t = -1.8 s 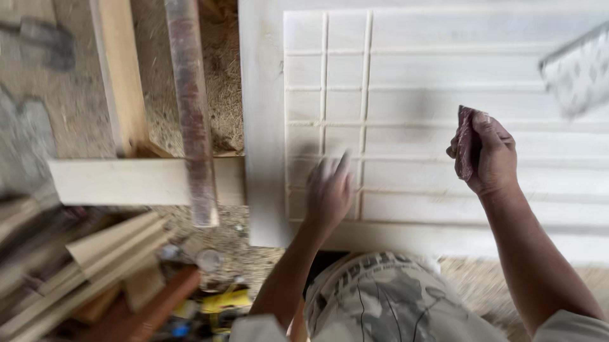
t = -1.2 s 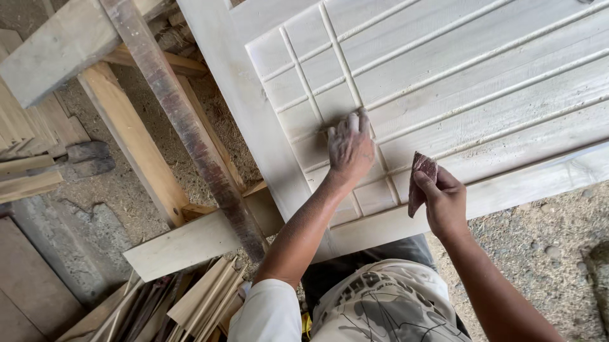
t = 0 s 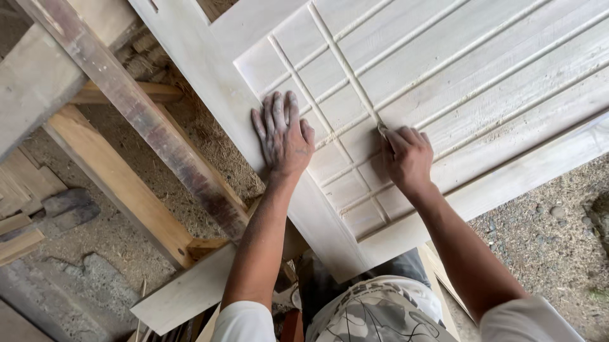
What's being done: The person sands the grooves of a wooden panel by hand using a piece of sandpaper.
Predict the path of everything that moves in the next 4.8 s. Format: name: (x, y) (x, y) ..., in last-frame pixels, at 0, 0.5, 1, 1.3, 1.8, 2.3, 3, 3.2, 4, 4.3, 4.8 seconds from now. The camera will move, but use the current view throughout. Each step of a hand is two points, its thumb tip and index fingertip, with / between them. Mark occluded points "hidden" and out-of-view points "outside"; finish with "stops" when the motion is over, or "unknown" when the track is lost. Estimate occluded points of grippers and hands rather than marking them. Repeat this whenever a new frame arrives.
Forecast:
folded reddish-brown sandpaper: (383, 133) (364, 107) (353, 86) (347, 93) (351, 81) (363, 80) (376, 119) (372, 115) (341, 64) (394, 152) (395, 155)
right hand: (381, 127)/(378, 122) (369, 111)/(368, 109) (362, 105)/(360, 100) (355, 98)/(350, 92) (361, 98)/(357, 91) (375, 108)/(370, 100) (373, 129)/(371, 113) (379, 127)/(374, 115) (349, 93)/(347, 82) (389, 150)/(388, 141) (393, 152)/(389, 142)

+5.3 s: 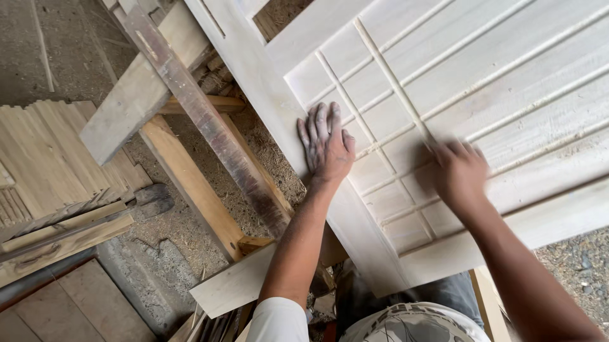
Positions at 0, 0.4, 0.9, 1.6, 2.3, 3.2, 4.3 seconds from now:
folded reddish-brown sandpaper: (430, 146) (376, 46) (378, 47) (436, 162) (522, 194) (605, 234) (566, 158)
left hand: (345, 129)/(332, 101) (346, 129)/(333, 101) (345, 133)/(334, 106) (344, 132)/(334, 103) (354, 129)/(344, 98) (431, 146)/(420, 123) (416, 137)/(423, 117)
right hand: (435, 150)/(428, 138) (388, 67)/(386, 64) (386, 92)/(389, 83) (432, 159)/(429, 145) (519, 202)/(516, 206) (598, 241)/(599, 240) (560, 168)/(560, 156)

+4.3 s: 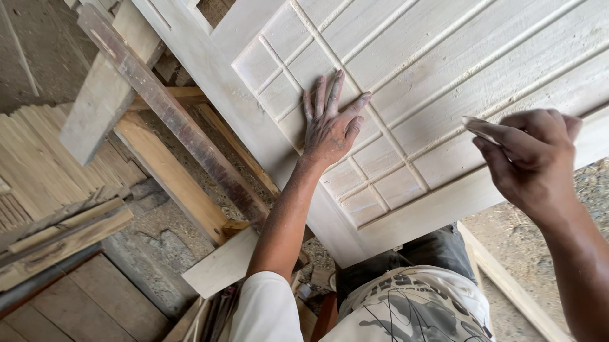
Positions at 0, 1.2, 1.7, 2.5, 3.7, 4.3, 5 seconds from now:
folded reddish-brown sandpaper: (485, 130) (390, 81) (409, 74) (346, 62) (344, 66) (340, 50) (381, 126)
left hand: (360, 117)/(367, 97) (312, 150)/(307, 133) (309, 155)/(307, 133) stops
right hand: (481, 140)/(480, 128) (382, 80)/(382, 81) (407, 85)/(410, 83) (353, 72)/(353, 71) (342, 61)/(345, 61) (348, 61)/(348, 62) (374, 118)/(372, 111)

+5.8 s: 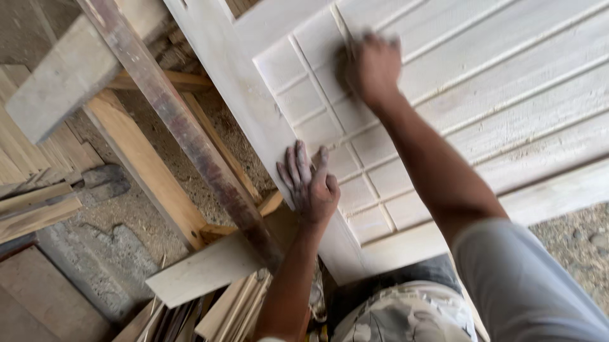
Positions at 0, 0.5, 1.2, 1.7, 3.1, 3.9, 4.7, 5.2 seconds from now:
folded reddish-brown sandpaper: (351, 49) (376, 100) (364, 63) (361, 67) (379, 106) (330, 35) (362, 171) (358, 155)
left hand: (323, 172)/(324, 146) (323, 172)/(323, 146) (324, 171)/(325, 145) (325, 172)/(325, 147) (322, 171)/(321, 147) (314, 162)/(310, 159) (311, 158)/(306, 153) (311, 157)/(305, 150)
right hand: (357, 67)/(359, 66) (377, 109)/(376, 95) (374, 90)/(370, 76) (375, 86)/(368, 75) (385, 107)/(382, 104) (340, 43)/(345, 50) (359, 167)/(355, 156) (358, 161)/(354, 145)

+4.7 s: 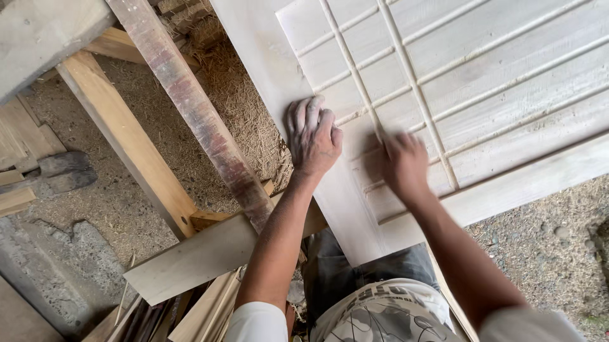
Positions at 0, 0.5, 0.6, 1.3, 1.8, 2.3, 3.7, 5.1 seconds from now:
folded reddish-brown sandpaper: (383, 143) (377, 128) (392, 169) (340, 54) (350, 76) (351, 71) (396, 173) (336, 35)
left hand: (333, 125)/(328, 120) (333, 124)/(328, 117) (332, 123)/(327, 116) (334, 119)/(329, 107) (334, 124)/(328, 112) (333, 121)/(328, 108) (333, 122)/(328, 116) (335, 125)/(330, 115)
right hand: (381, 138)/(377, 126) (377, 134)/(373, 117) (389, 159)/(386, 147) (342, 66)/(346, 63) (350, 82)/(350, 72) (348, 70)/(351, 64) (393, 163)/(390, 152) (344, 63)/(347, 52)

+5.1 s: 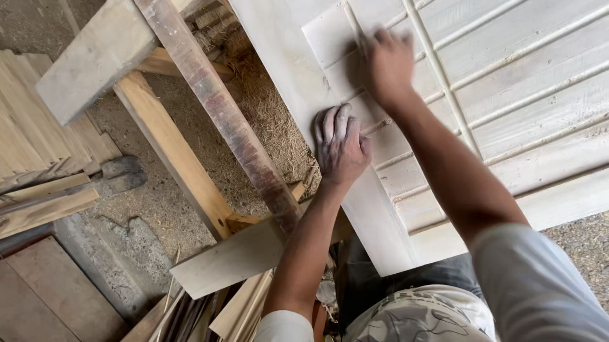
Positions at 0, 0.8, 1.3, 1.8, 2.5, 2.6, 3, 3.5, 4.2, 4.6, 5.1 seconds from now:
folded reddish-brown sandpaper: (364, 45) (436, 189) (442, 37) (372, 38) (342, 62) (344, 61) (352, 51) (328, 62) (348, 56) outside (346, 13)
left hand: (361, 136)/(356, 126) (361, 133)/(357, 127) (314, 122)/(305, 135) (312, 120)/(305, 134) (317, 119)/(311, 132) stops
right hand: (372, 72)/(375, 61) (441, 194)/(441, 197) (447, 42)/(439, 39) (362, 46)/(353, 47) (358, 54)/(351, 61) (360, 55)/(355, 56) (356, 48)/(351, 56) (343, 53)/(342, 59) (353, 47)/(351, 54) (398, 1)/outside (347, 21)/(337, 16)

